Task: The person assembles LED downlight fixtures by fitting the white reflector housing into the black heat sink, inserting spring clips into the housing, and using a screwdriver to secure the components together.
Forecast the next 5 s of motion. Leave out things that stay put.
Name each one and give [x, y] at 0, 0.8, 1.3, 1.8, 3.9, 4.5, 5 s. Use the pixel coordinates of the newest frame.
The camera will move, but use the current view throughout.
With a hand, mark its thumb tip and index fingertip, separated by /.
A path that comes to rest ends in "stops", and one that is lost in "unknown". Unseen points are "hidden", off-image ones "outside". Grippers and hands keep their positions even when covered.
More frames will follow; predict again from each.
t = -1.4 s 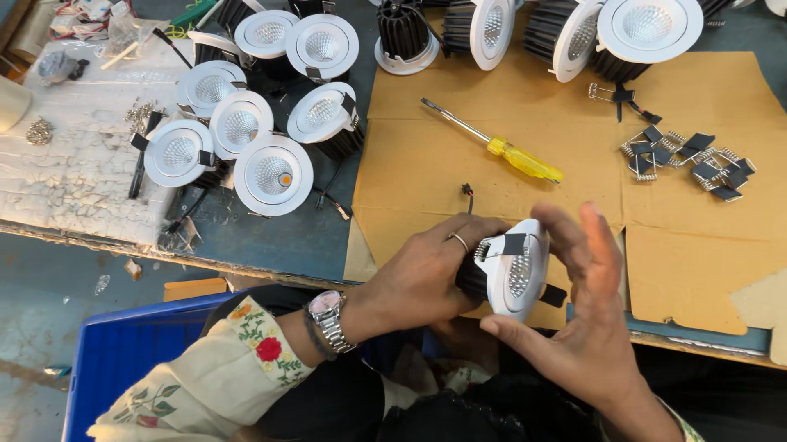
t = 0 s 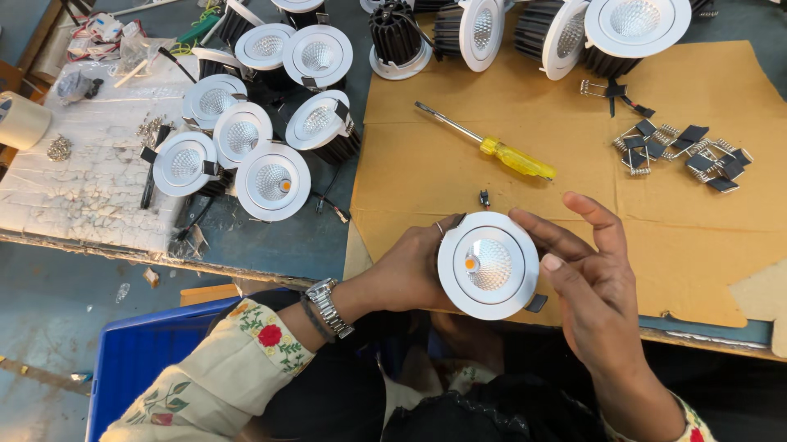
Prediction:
white downlight with black heat sink: [488, 265] [329, 73] hidden hidden hidden hidden hidden
left hand: [475, 310]/[471, 213] [279, 121]/[296, 56] [279, 48]/[256, 34] [315, 64]/[290, 45] [471, 252]/[499, 224] [469, 267]/[475, 237] [515, 332]/[525, 316]
right hand: [549, 261]/[566, 196] [596, 250]/[605, 248] [554, 277]/[570, 286] [543, 259]/[553, 256] [449, 256]/[451, 230] [473, 299]/[467, 259] [502, 256]/[503, 219]

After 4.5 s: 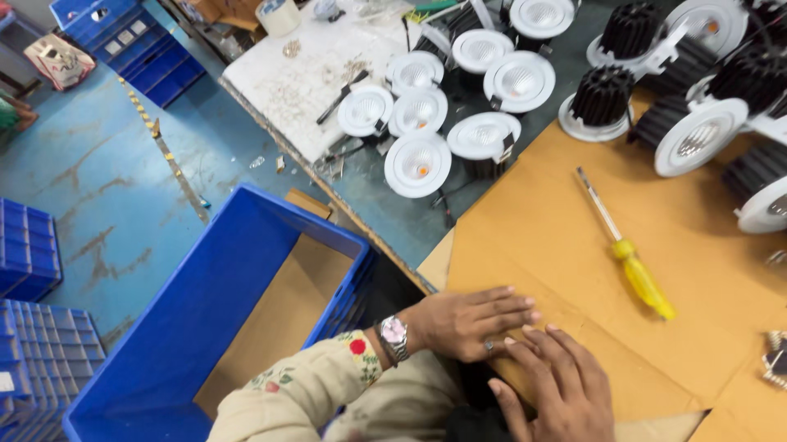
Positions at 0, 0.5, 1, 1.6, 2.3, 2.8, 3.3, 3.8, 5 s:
white downlight with black heat sink: hidden hidden hidden outside outside [533, 351] [470, 336] [466, 327] [210, 134]
left hand: [511, 347]/[534, 326] [515, 431]/[534, 425] [584, 426]/[597, 390] outside outside [530, 338]/[588, 290] [468, 279]/[543, 292] [472, 273]/[544, 291] [245, 134]/[217, 123]
right hand: [497, 378]/[515, 343] [548, 361]/[571, 331] [548, 366]/[561, 355] [552, 375]/[558, 366] outside [612, 391]/[591, 363] [573, 356]/[578, 292] [566, 350]/[567, 287] [299, 159]/[274, 131]

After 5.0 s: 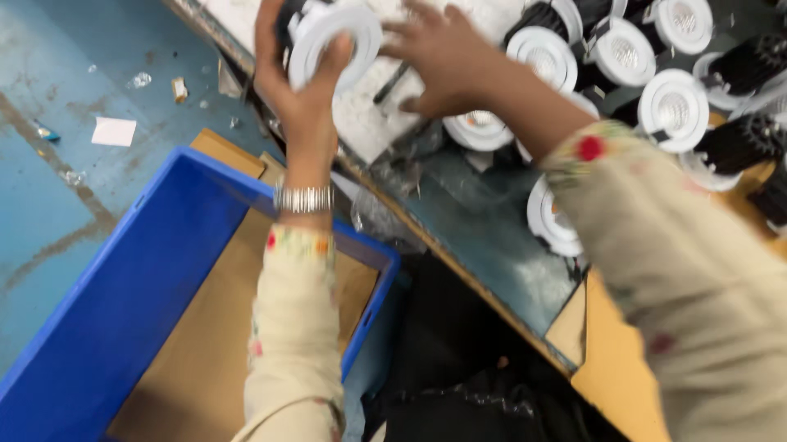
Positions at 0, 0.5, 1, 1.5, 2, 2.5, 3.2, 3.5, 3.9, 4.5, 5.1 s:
white downlight with black heat sink: [330, 44] outside outside [433, 19] [424, 37] [416, 47] [415, 42] [430, 40] [388, 32] [412, 39] [428, 29]
left hand: [349, 49]/[292, 3] [436, 18]/outside [460, 79]/[461, 9] [468, 75]/[463, 30] [474, 93]/[456, 52] [469, 106]/[454, 63] [465, 98]/[450, 59] [461, 98]/[450, 49] [412, 65]/[399, 31] [442, 81]/[443, 49] [466, 72]/[465, 47]
right hand: [402, 111]/[374, 49] [493, 65]/[500, 63] outside outside outside outside outside outside outside outside outside

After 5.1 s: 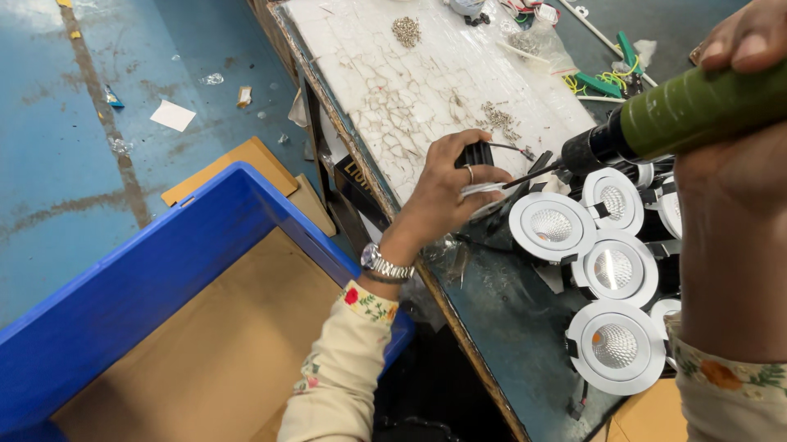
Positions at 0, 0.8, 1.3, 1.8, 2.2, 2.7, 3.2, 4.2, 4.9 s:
white downlight with black heat sink: [478, 176] [475, 187] [480, 190] [483, 192] [480, 192] [470, 197] [450, 210] [368, 245] outside
green electric screwdriver: [682, 113] [669, 142] [635, 146] [620, 149] [625, 161] [656, 128] [565, 69] outside hidden
left hand: [498, 199]/[503, 179] [503, 213]/[493, 180] [505, 218]/[495, 185] [504, 221]/[499, 187] [505, 220]/[495, 187] [490, 221]/[484, 190] [467, 208]/[461, 182] [393, 235]/[392, 210] outside
right hand: [754, 88]/[732, 78] [734, 128]/[727, 107] [700, 138]/[702, 115] [681, 152]/[694, 123] [670, 161]/[676, 120] outside/[654, 101] outside outside/[572, 412] outside

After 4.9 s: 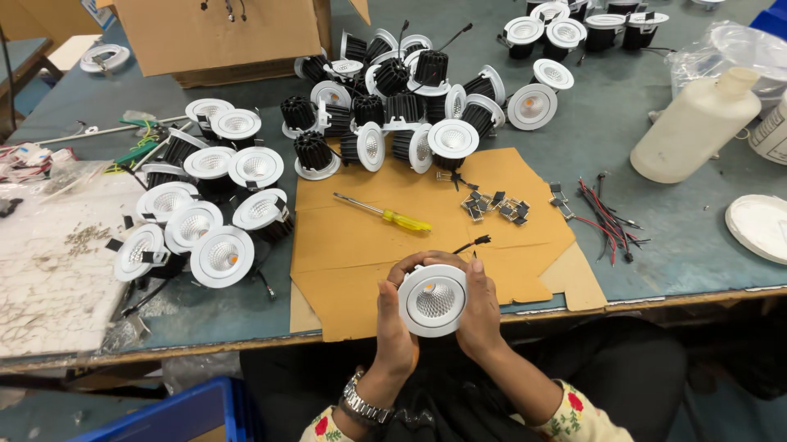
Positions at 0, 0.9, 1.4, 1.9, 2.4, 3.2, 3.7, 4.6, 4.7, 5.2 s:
white downlight with black heat sink: [434, 298] [387, 235] [388, 236] [393, 249] [392, 249] [392, 249] [392, 249] [443, 287] [450, 285] [439, 280]
spring clip with black tab: hidden hidden hidden hidden [477, 188] [468, 252] [486, 305] [452, 331] [457, 325] [460, 315]
left hand: [377, 281]/[423, 259] [401, 242]/[389, 216] [399, 251]/[393, 230] [422, 276]/[423, 244] [443, 218]/[441, 204] [467, 255]/[458, 272] [474, 277]/[461, 297] [444, 311]/[454, 281] [447, 307]/[458, 280] [469, 295]/[463, 277]
right hand: [480, 261]/[428, 264] [427, 224]/[410, 217] [512, 196]/[506, 188] [465, 203]/[444, 195] [468, 182]/[470, 179] [473, 252]/[467, 248] [472, 308]/[475, 291] [459, 330]/[452, 333] [464, 327]/[462, 331] [463, 325]/[458, 329]

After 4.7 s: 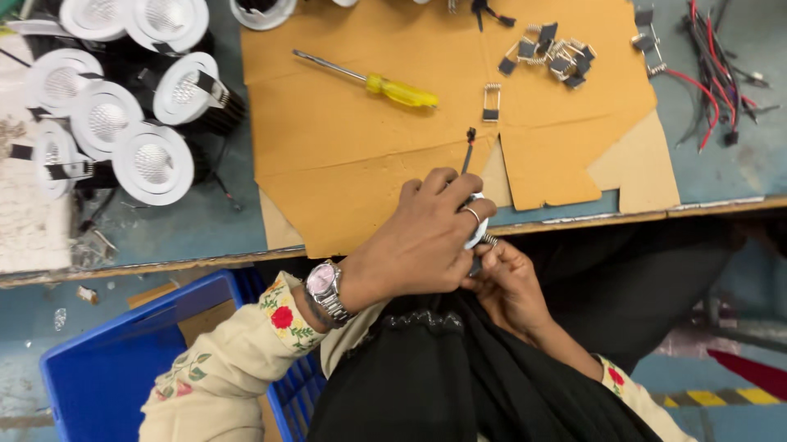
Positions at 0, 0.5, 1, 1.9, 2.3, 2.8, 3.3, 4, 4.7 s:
yellow-handled screwdriver: [374, 83] [374, 83] [374, 83] [374, 83] [374, 83] [374, 83] [275, 121] [387, 182] [439, 209]
white downlight with black heat sink: [470, 221] [453, 219] [437, 208] [441, 209] [454, 217] [428, 206] [425, 206] [450, 219] [412, 218]
spring clip with black tab: [481, 253] [487, 237] hidden hidden hidden [454, 237] [445, 242] hidden hidden
left hand: [462, 252]/[483, 213] [494, 244]/[490, 215] [482, 235]/[480, 217] [475, 234]/[486, 213] [474, 237]/[472, 218] [388, 117]/[404, 81] [236, 93]/[315, 124] [363, 183]/[430, 179] [442, 227]/[466, 210]
right hand: [488, 257]/[486, 260] [489, 250]/[482, 255] [481, 257]/[479, 259] [484, 240]/[496, 235] [472, 252]/[485, 242] [447, 243]/[463, 240] [437, 245]/[455, 244] [447, 252]/[458, 244] [462, 255]/[466, 249]

